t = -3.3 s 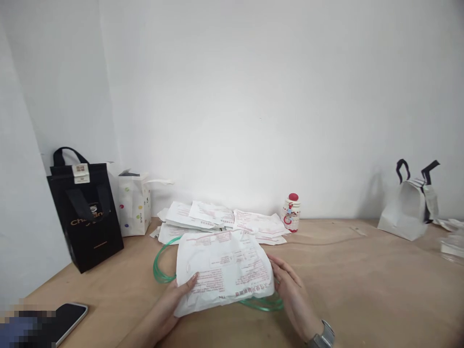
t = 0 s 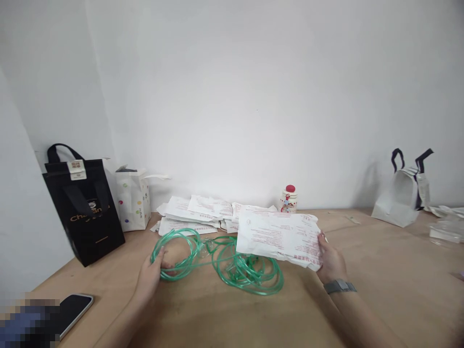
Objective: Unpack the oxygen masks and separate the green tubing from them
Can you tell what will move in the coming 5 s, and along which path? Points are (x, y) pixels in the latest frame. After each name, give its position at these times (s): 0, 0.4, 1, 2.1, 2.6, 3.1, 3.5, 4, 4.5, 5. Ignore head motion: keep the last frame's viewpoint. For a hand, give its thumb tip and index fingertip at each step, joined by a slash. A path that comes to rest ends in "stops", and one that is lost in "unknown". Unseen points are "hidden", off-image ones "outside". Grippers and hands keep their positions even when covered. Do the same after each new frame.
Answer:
white printed mask pouch: (279, 238) (289, 239) (240, 274) (221, 271) (241, 247) (268, 209) (262, 211) (255, 213) stops
white printed mask pouch: (211, 206) (211, 206) (211, 206) (211, 206) (211, 206) (211, 206) (211, 206) (211, 206) (211, 199) (228, 201)
coil of green tubing: (178, 254) (169, 253) (162, 256) stops
left hand: (167, 248)/(169, 252) (147, 245)/(153, 253) (198, 265)/(207, 259) unknown
right hand: (312, 233)/(313, 230) (324, 235)/(322, 228) (275, 242)/(269, 246) (262, 261)/(265, 272) (259, 252)/(260, 254) (275, 211)/(274, 212) unknown

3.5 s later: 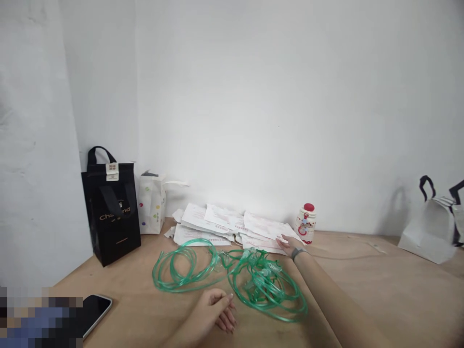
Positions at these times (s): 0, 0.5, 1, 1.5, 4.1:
white printed mask pouch: (225, 217) (225, 217) (225, 211) (251, 216) hidden
oxygen mask with green tubing: hidden hidden (228, 216) (245, 217) (260, 304)
left hand: (234, 290)/(233, 308) (234, 289)/(235, 308) (236, 290)/(236, 309) (239, 304)/(235, 294) unknown

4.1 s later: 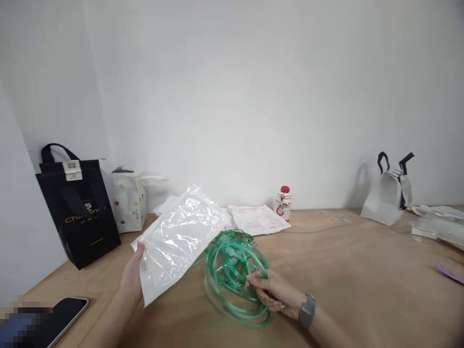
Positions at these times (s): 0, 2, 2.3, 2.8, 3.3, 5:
white printed mask pouch: (168, 206) (168, 206) (168, 206) (181, 215) (224, 261) hidden
oxygen mask with green tubing: (236, 278) (225, 268) (224, 266) (221, 270) (220, 277) (220, 277)
oxygen mask with green tubing: hidden hidden hidden (184, 215) (222, 254) (194, 263)
right hand: (247, 275)/(248, 286) (244, 213)/(247, 210) (213, 224)/(212, 212) (221, 200)/(215, 200) (264, 232)/(266, 242) unknown

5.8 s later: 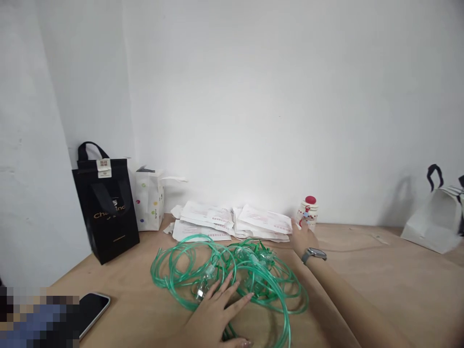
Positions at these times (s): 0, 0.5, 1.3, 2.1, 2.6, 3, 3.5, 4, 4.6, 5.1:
white printed mask pouch: (206, 215) (206, 215) (203, 214) (254, 267) (259, 295) (270, 284) (296, 221) (261, 214) (269, 219) (269, 219)
white printed mask pouch: hidden hidden hidden (204, 218) (204, 218) (204, 218) (204, 218) (204, 218) (204, 218) (199, 207)
oxygen mask with green tubing: (209, 276) (207, 274) (203, 276) (189, 283) (189, 283) (189, 283) hidden hidden hidden hidden
oxygen mask with green tubing: hidden hidden hidden hidden hidden (221, 308) (234, 296) (228, 284) (217, 289) (217, 293)
left hand: outside/(252, 294) outside/(252, 294) (241, 332)/(252, 297) (210, 269)/(219, 267) unknown
right hand: (293, 231)/(291, 219) (289, 229)/(283, 216) (218, 224)/(221, 218) (295, 265)/(287, 246) (290, 303)/(280, 283) (307, 274)/(295, 256) (316, 236)/(313, 228) (286, 228)/(282, 220) (224, 234)/(221, 231) (225, 224)/(219, 213)

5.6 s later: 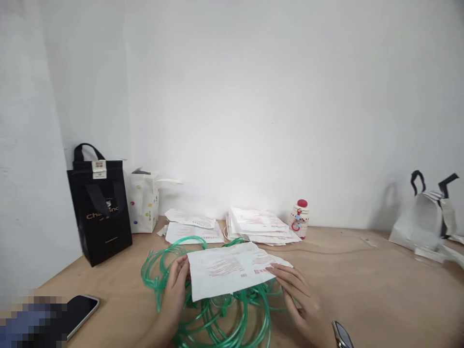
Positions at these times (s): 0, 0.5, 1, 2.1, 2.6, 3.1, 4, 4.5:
white printed mask pouch: (233, 268) (229, 289) (234, 279) (244, 276) (231, 289) (306, 232) (269, 215) (269, 215)
oxygen mask with green tubing: hidden hidden hidden hidden hidden (235, 275) (220, 276) (212, 276)
right hand: (286, 289)/(271, 280) (276, 273)/(276, 284) (277, 274)/(283, 289) (288, 267)/(290, 279) (280, 276)/(271, 278) (352, 240)/(347, 251) (274, 228)/(274, 224) (206, 235)/(208, 229)

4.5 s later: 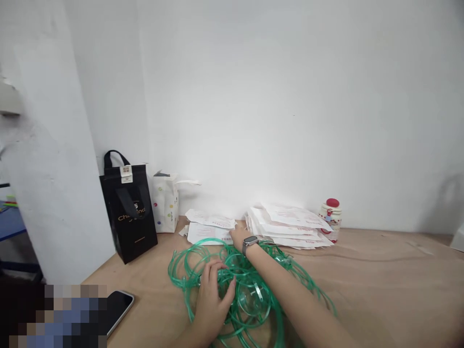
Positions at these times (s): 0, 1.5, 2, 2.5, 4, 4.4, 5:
white printed mask pouch: (210, 233) (250, 254) (299, 314) (279, 278) (262, 300) (266, 295) (340, 268)
oxygen mask with green tubing: (250, 291) (248, 312) (248, 312) (248, 312) hidden hidden hidden
oxygen mask with green tubing: hidden (252, 263) hidden hidden hidden hidden (252, 277)
left hand: (230, 279)/(228, 269) (237, 288)/(235, 266) outside/(282, 328) (229, 286)/(222, 287) unknown
right hand: (227, 237)/(228, 231) (277, 221)/(270, 217) unknown

